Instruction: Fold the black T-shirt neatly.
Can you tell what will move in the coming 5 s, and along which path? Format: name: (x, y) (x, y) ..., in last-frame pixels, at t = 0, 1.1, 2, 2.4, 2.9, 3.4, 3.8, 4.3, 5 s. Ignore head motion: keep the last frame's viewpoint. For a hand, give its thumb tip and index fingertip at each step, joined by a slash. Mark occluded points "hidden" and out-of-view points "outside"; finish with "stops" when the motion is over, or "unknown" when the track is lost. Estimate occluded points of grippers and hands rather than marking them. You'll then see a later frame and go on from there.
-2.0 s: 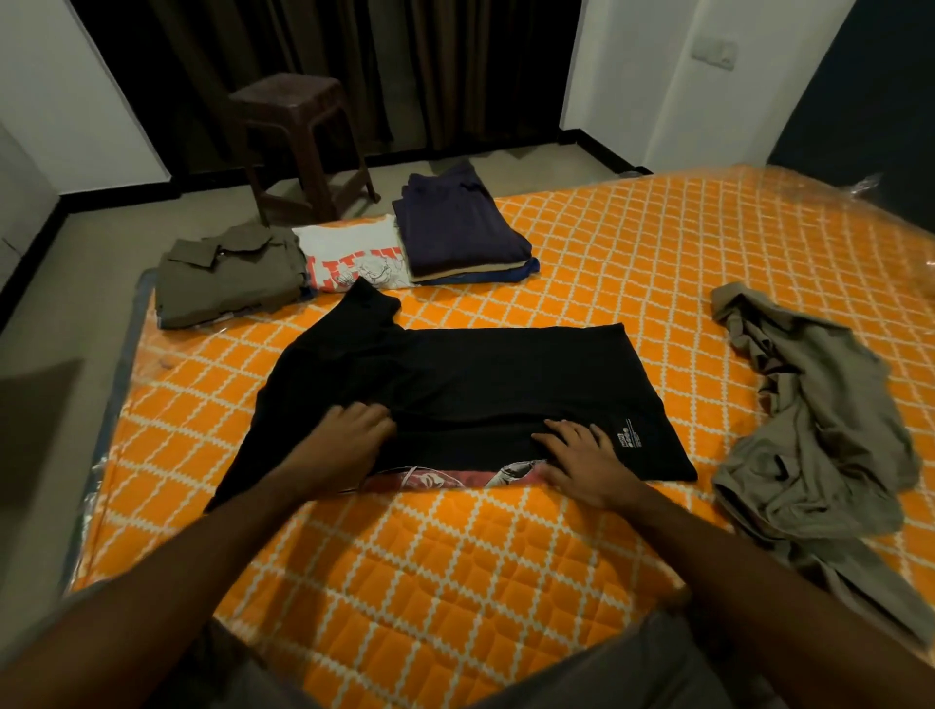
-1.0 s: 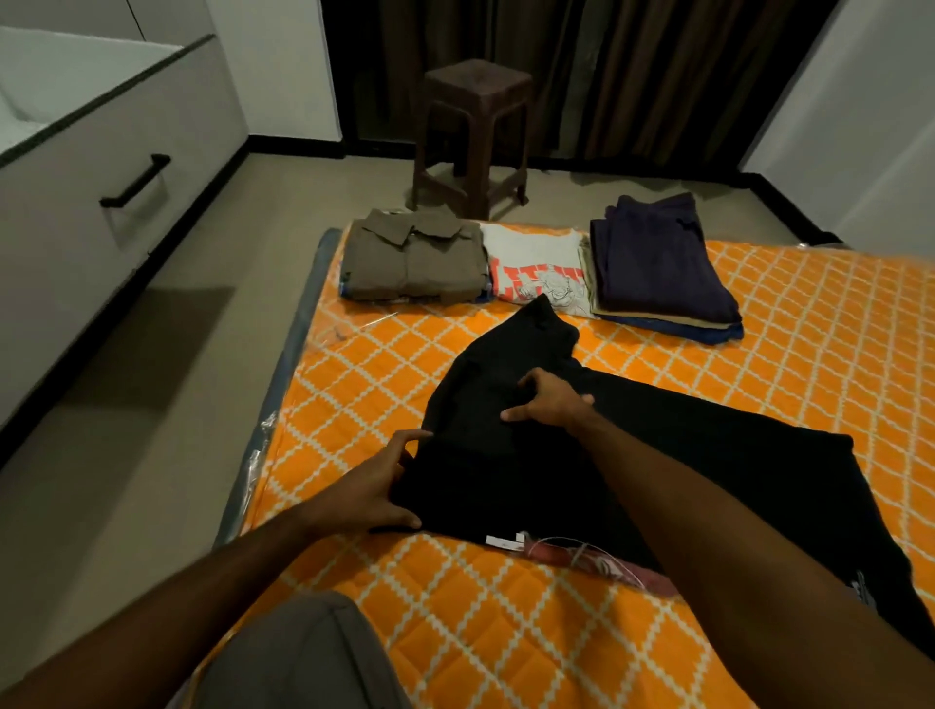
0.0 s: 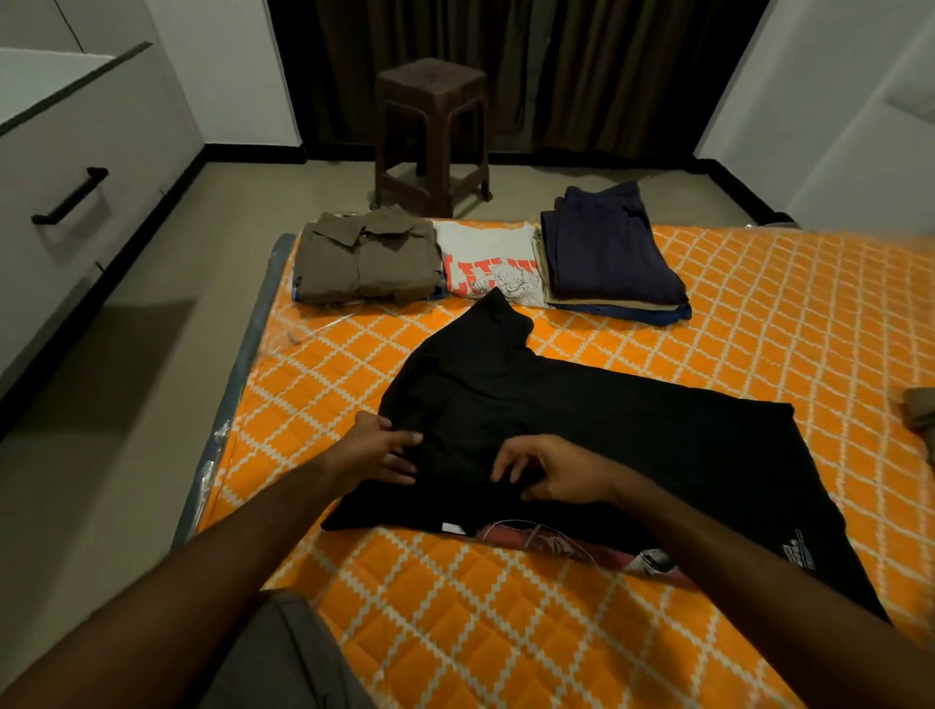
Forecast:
black printed T-shirt: (577, 446) (619, 460) (575, 463) (588, 463) (594, 491) (584, 483) (592, 481) (570, 480) (580, 483)
left hand: (424, 437)/(398, 426) (453, 491)/(442, 447) (506, 354)/(532, 336) (512, 344)/(514, 335) (479, 394)/(477, 381) (436, 425)/(441, 395) (427, 415)/(430, 383) (431, 440)/(452, 392) (411, 387)/(412, 386)
right hand: (529, 492)/(501, 479) (545, 448)/(542, 463) (710, 404)/(714, 385) (753, 413)/(744, 405) (791, 485)/(774, 454) (679, 482)/(656, 457) (454, 430)/(470, 395) (464, 423)/(468, 418) (498, 408)/(496, 401)

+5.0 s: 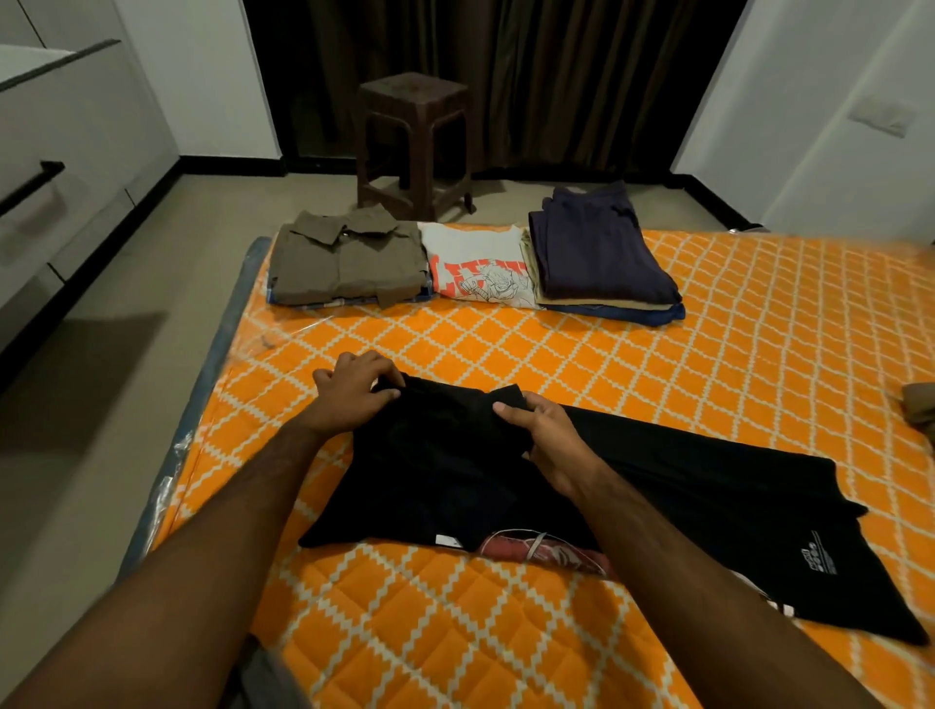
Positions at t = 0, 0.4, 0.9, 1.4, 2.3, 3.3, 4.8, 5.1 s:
black printed T-shirt: (584, 490) (588, 493) (590, 489) (577, 491) (556, 489) (569, 485) (629, 512) (636, 515)
left hand: (396, 390)/(398, 388) (403, 411)/(391, 410) (388, 408)/(353, 387) (357, 392)/(336, 389) (614, 500)/(606, 456) (775, 511)/(754, 465) (711, 537)/(689, 474) (674, 544)/(642, 471)
right hand: (493, 409)/(490, 402) (505, 411)/(505, 400) (469, 419)/(461, 389) (430, 461)/(437, 412) (839, 506)/(826, 493) (838, 453)/(835, 427) (820, 441)/(802, 448) (730, 421)/(712, 405)

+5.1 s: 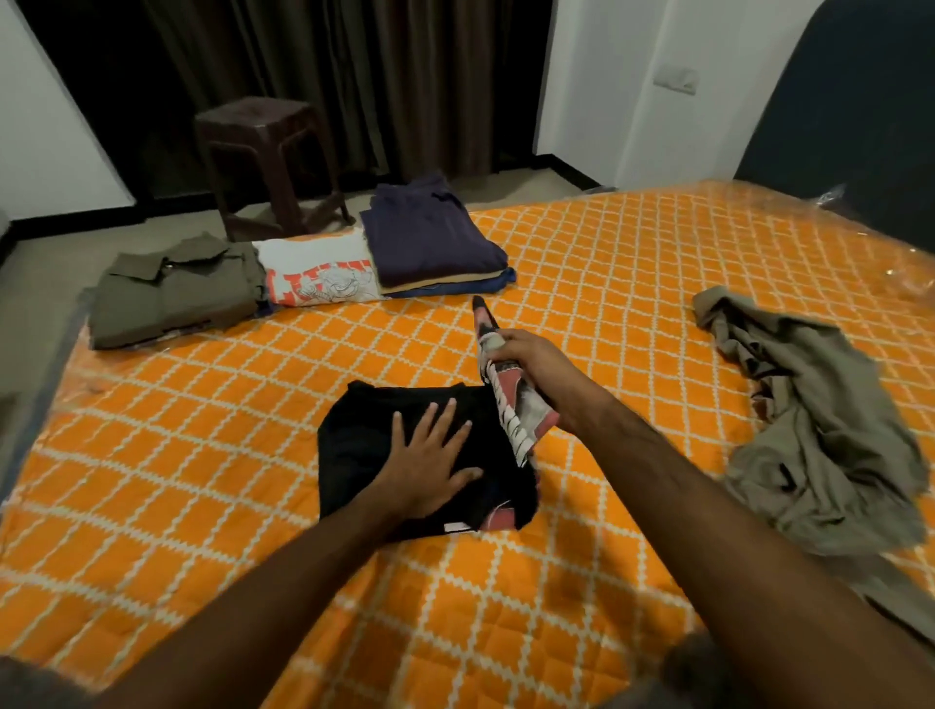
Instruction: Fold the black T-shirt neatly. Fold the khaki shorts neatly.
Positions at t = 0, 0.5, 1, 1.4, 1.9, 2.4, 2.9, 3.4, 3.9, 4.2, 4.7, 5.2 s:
black printed T-shirt: (438, 453) (404, 468) (406, 460) (430, 321) (430, 488) (430, 493) (330, 301) (305, 250) (305, 275) stops
khaki drawstring shorts: (818, 431) (818, 431) (818, 431) (818, 431) (818, 431) (818, 431) (818, 431) (818, 431) (818, 431) (818, 431) (818, 431) (923, 438)
left hand: (482, 469)/(465, 418) (341, 444)/(325, 436) (389, 457)/(385, 450) (329, 337)/(416, 348) (391, 472)/(384, 474) (386, 475)/(387, 474) (281, 286)/(275, 277) (278, 249)/(256, 215) (302, 297)/(289, 272) (335, 338)/(309, 309) (467, 439)/(448, 404) (606, 486)/(594, 461)
right hand: (486, 353)/(480, 344) (395, 408)/(404, 405) (435, 423)/(441, 424) (412, 325)/(409, 291) (441, 530)/(433, 496) (466, 485)/(467, 473) (372, 281)/(364, 258) (333, 242)/(333, 219) (306, 289)/(324, 264) (362, 365)/(372, 334) (484, 446)/(485, 407) (740, 503)/(772, 464)

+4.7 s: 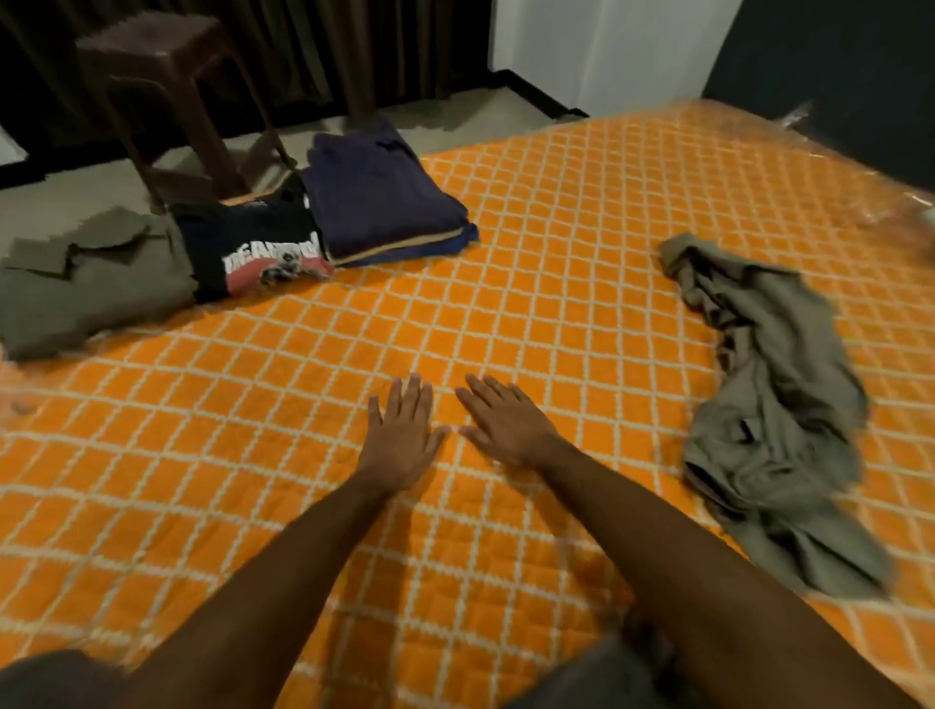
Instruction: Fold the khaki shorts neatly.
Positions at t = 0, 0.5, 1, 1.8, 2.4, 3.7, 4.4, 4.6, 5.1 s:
khaki drawstring shorts: (774, 402) (829, 403) (801, 420) (513, 385) (507, 452) (508, 454) (363, 260) (266, 83) hidden
left hand: (445, 424)/(423, 385) (585, 458)/(572, 431) (652, 380)/(641, 312) (345, 229)/(326, 192) (279, 462)/(291, 363) (292, 431)/(295, 418) outside unknown
right hand: (463, 428)/(462, 385) (710, 461)/(741, 421) (659, 296)/(642, 312) (444, 357)/(449, 345) (492, 389)/(467, 371) (535, 486)/(540, 457) outside unknown

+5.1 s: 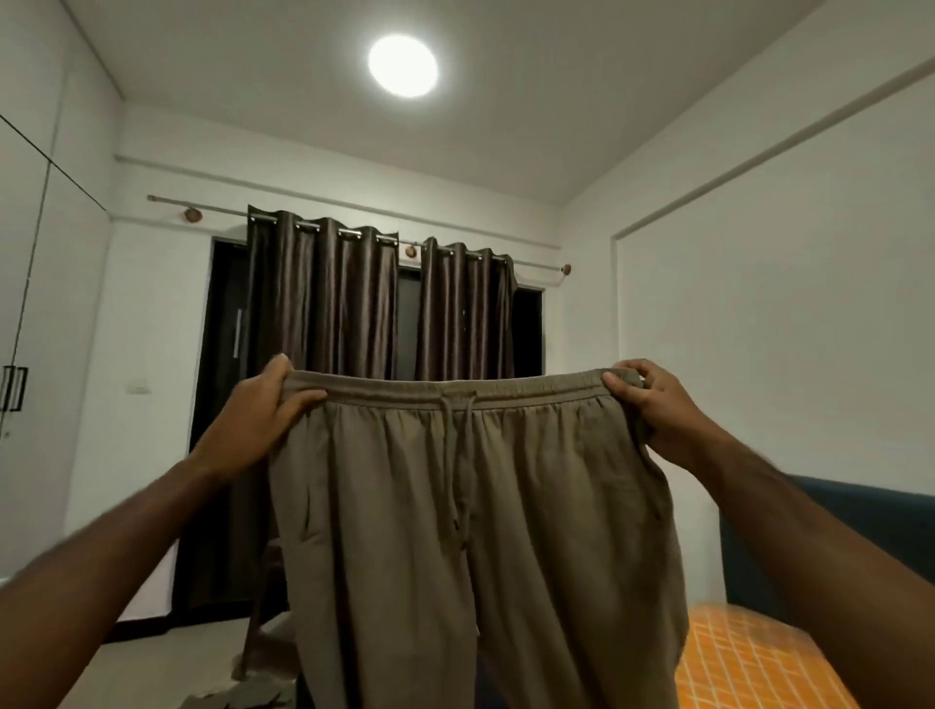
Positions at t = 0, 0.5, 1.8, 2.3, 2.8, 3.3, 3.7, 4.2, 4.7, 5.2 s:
khaki drawstring shorts: (475, 548) (443, 555) (441, 533) (389, 451) (302, 453) outside outside outside outside outside
left hand: (320, 390)/(296, 391) (315, 420)/(325, 426) (409, 415)/(406, 411) (331, 278)/(340, 283) (343, 265)/(344, 273) (532, 538)/(523, 537) (622, 680)/(616, 673) outside outside outside
right hand: (596, 371)/(602, 370) (573, 431)/(566, 441) (488, 376)/(485, 361) (455, 270)/(462, 266) (422, 277)/(421, 271) (597, 618)/(596, 616) outside outside outside outside

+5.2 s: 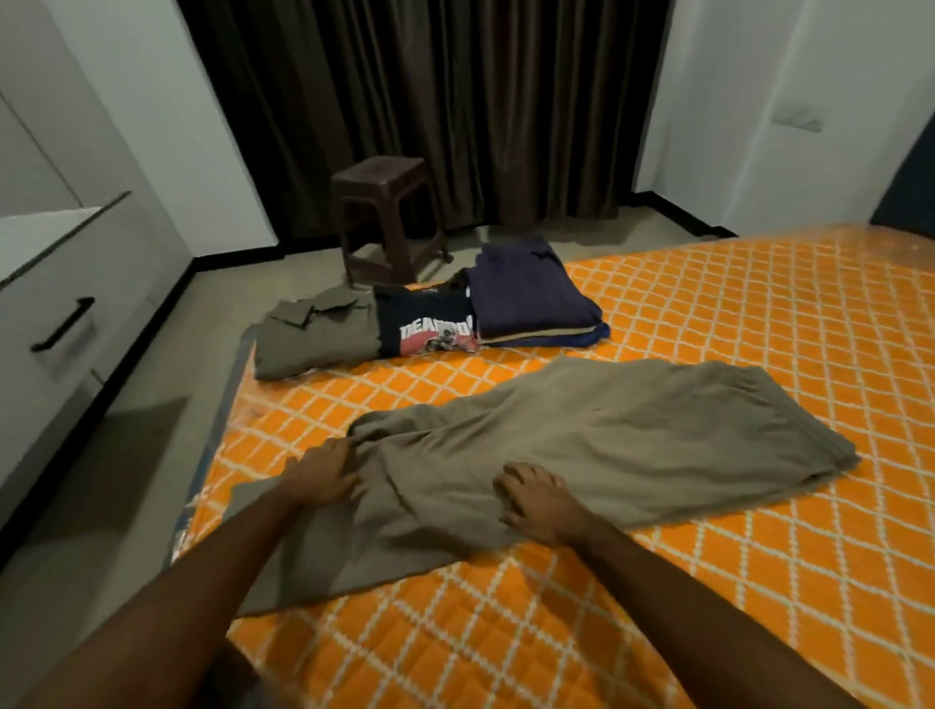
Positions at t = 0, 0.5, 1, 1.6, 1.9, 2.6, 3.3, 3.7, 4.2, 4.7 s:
khaki drawstring shorts: (533, 453) (488, 458) (547, 445) (552, 444) (565, 444) (608, 450) (484, 468) (455, 463) (450, 470) (462, 460)
left hand: (364, 479)/(350, 441) (324, 452)/(316, 475) (355, 462)/(323, 448) (368, 386)/(364, 406) (380, 416)/(392, 407) (489, 447)/(503, 423) (209, 458)/(212, 484) (232, 483)/(228, 491) (239, 472)/(233, 493) (227, 441)/(215, 425)
right hand: (499, 514)/(496, 478) (308, 495)/(319, 479) (560, 417)/(566, 400) (337, 478)/(394, 456) (431, 448)/(422, 439) (521, 436)/(515, 429) (402, 417)/(406, 422) (323, 367)/(317, 374) (342, 503)/(347, 484) (410, 490)/(428, 432)

